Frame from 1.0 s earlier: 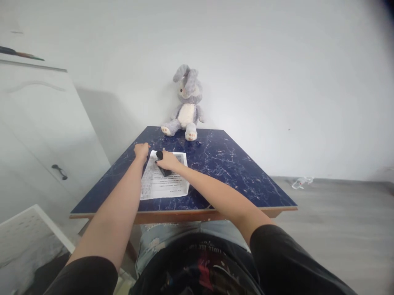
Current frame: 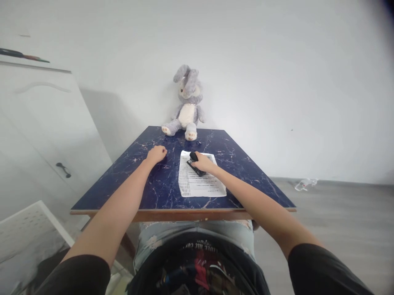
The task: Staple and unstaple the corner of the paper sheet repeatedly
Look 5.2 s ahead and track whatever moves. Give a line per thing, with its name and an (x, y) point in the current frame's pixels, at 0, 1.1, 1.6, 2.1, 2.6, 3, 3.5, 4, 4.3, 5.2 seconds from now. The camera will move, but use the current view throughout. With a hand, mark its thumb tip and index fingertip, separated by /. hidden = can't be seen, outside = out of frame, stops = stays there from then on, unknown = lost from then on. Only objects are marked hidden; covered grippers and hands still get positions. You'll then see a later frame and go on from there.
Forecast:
black stapler with orange button: (196, 164) (210, 157) (206, 161) (202, 164) (203, 152) (202, 157) stops
left hand: (166, 151)/(166, 154) (186, 153)/(190, 152) (187, 157)/(189, 156) (183, 156)/(187, 154) (185, 154)/(188, 152) (188, 147)/(190, 149) (188, 144)/(191, 150) (187, 142)/(191, 150) stops
right hand: (193, 164)/(193, 159) (206, 148)/(205, 152) (199, 158)/(207, 160) (197, 163)/(198, 162) (205, 156)/(207, 156) (204, 158)/(206, 158) (216, 158)/(207, 151) (213, 159)/(204, 151) (212, 159)/(204, 151) (207, 158)/(202, 155)

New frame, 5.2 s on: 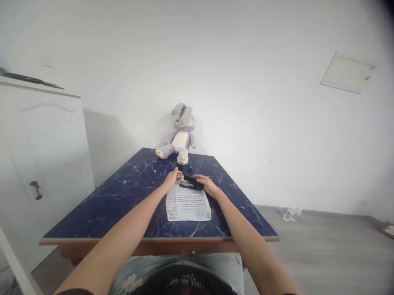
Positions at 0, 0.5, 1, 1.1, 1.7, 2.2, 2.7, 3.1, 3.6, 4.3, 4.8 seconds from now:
black stapler with orange button: (192, 182) (195, 172) (190, 175) (191, 176) (190, 177) (195, 181) (196, 185) stops
left hand: (178, 166)/(182, 174) (175, 165)/(183, 171) (175, 166)/(185, 171) (175, 166)/(185, 171) (180, 174)/(183, 173) (180, 166)/(180, 164) (194, 178)/(194, 171) (195, 182)/(194, 175) (195, 181)/(196, 176) (194, 179)/(193, 178) (194, 179)/(193, 178)
right hand: (198, 183)/(194, 179) (200, 177)/(197, 171) (201, 177)/(191, 174) (199, 177)/(190, 176) (199, 178)/(191, 176) (194, 185)/(198, 183) (195, 179)/(193, 176) (193, 183)/(191, 180) (193, 182)/(192, 180) (197, 177)/(195, 177) (196, 178)/(195, 178)

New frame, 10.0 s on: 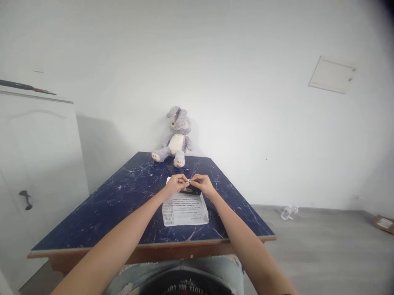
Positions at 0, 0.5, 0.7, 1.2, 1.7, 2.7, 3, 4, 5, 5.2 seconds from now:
strip of metal staples: (188, 181) (188, 180) (188, 180) (188, 180) (189, 180) (206, 182) (205, 179) hidden hidden hidden
left hand: (190, 184)/(187, 183) (191, 184)/(186, 184) (191, 184)/(186, 184) (191, 184)/(186, 185) (191, 184)/(187, 183) (159, 178)/(158, 175) (160, 179)/(159, 177) (162, 176)/(157, 171) (177, 182)/(179, 182) (178, 185)/(181, 182)
right hand: (190, 183)/(190, 182) (191, 183)/(190, 182) (191, 183)/(190, 183) (191, 183)/(190, 183) (191, 182)/(190, 182) (208, 183)/(207, 180) (208, 182)/(206, 180) (189, 191)/(186, 182) stops

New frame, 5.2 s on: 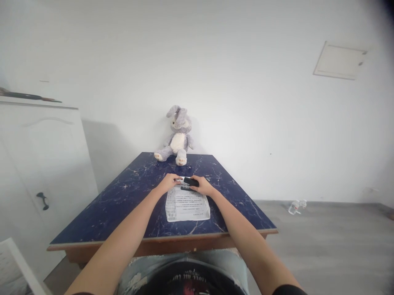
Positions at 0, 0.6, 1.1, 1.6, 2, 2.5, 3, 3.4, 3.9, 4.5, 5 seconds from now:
black stapler with orange button: (191, 184) (191, 184) (190, 184) (192, 183) (192, 183) (193, 184) (192, 182) (208, 172) (207, 178) (204, 179) (202, 180)
printed paper sheet: (187, 201) (187, 201) (187, 201) (187, 201) (187, 201) (187, 201) (187, 201) (187, 201) (181, 191) (182, 195) (183, 197)
left hand: (180, 183)/(183, 180) (183, 186)/(183, 185) (182, 187)/(182, 185) (181, 184)/(182, 181) (184, 182)/(183, 180) (187, 186)/(188, 181) (187, 181)/(185, 179) (175, 182)/(171, 181) (168, 171)/(170, 170) (170, 175)/(171, 174) (171, 179)/(173, 178)
right hand: (191, 188)/(189, 182) (191, 188)/(190, 182) (191, 188)/(189, 182) (193, 186)/(191, 181) (193, 185)/(191, 180) (192, 187)/(190, 181) (191, 183)/(190, 178) (206, 174)/(208, 170) (209, 181)/(207, 175) (206, 182)/(202, 178) (202, 183)/(200, 180)

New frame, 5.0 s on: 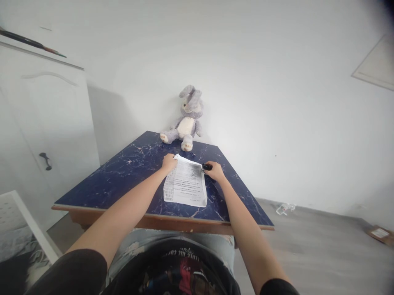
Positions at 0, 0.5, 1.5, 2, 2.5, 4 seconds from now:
black stapler with orange button: (207, 168) (205, 168) (206, 169) (223, 159) (196, 171) (193, 170)
left hand: (176, 162)/(177, 161) (178, 163)/(180, 163) (177, 164)/(178, 162) (185, 170)/(187, 169) (184, 159)/(188, 161) (185, 153)/(188, 161)
right hand: (206, 171)/(204, 167) (200, 171)/(201, 167) (203, 173)/(204, 165) (219, 160)/(221, 160) (196, 172)/(196, 169) (196, 176)/(194, 169)

